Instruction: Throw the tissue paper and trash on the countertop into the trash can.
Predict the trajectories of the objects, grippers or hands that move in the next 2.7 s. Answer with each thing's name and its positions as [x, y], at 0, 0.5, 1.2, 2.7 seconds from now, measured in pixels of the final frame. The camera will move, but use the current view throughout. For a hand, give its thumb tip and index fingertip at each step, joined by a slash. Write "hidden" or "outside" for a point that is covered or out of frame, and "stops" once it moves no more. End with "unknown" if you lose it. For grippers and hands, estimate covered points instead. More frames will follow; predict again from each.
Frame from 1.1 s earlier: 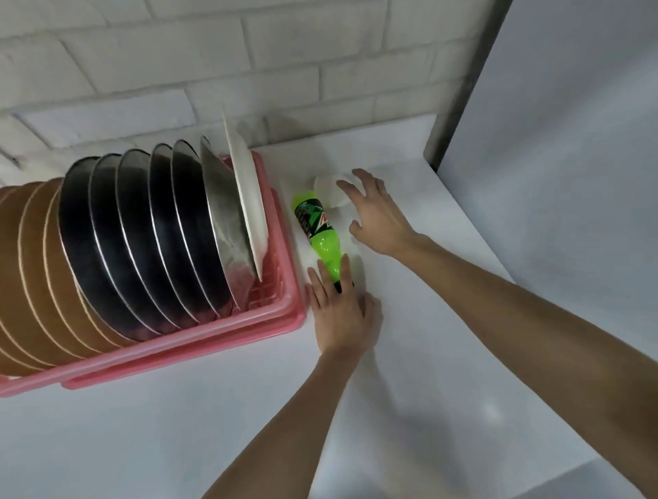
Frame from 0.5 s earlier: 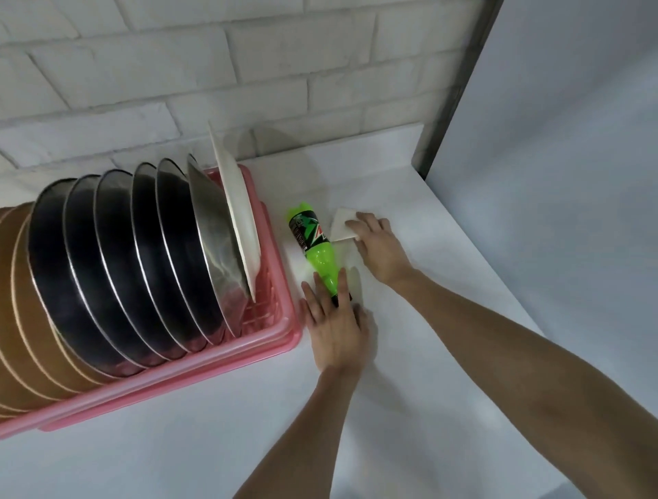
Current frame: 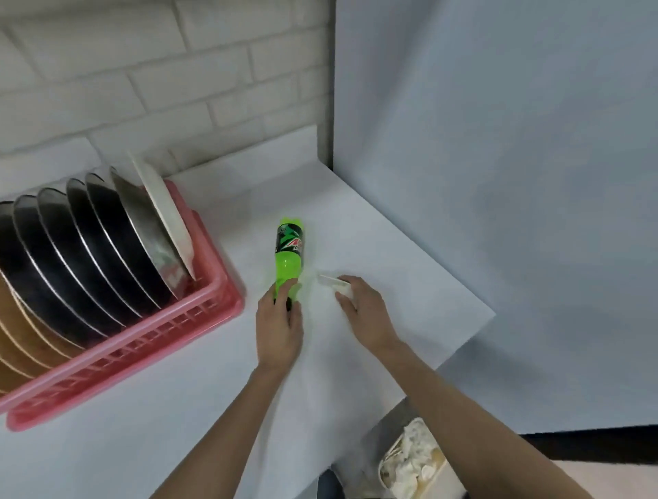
green Mountain Dew bottle: [289, 259] [456, 448] [447, 491] [415, 446]
white folded tissue paper: [336, 285] [511, 467] outside hidden
left hand: [292, 306]/[296, 282] outside/[447, 480] outside/[435, 481] [406, 479]/[406, 458]
right hand: [338, 292]/[338, 282] [506, 479]/[504, 485] outside [421, 470]/[424, 448]

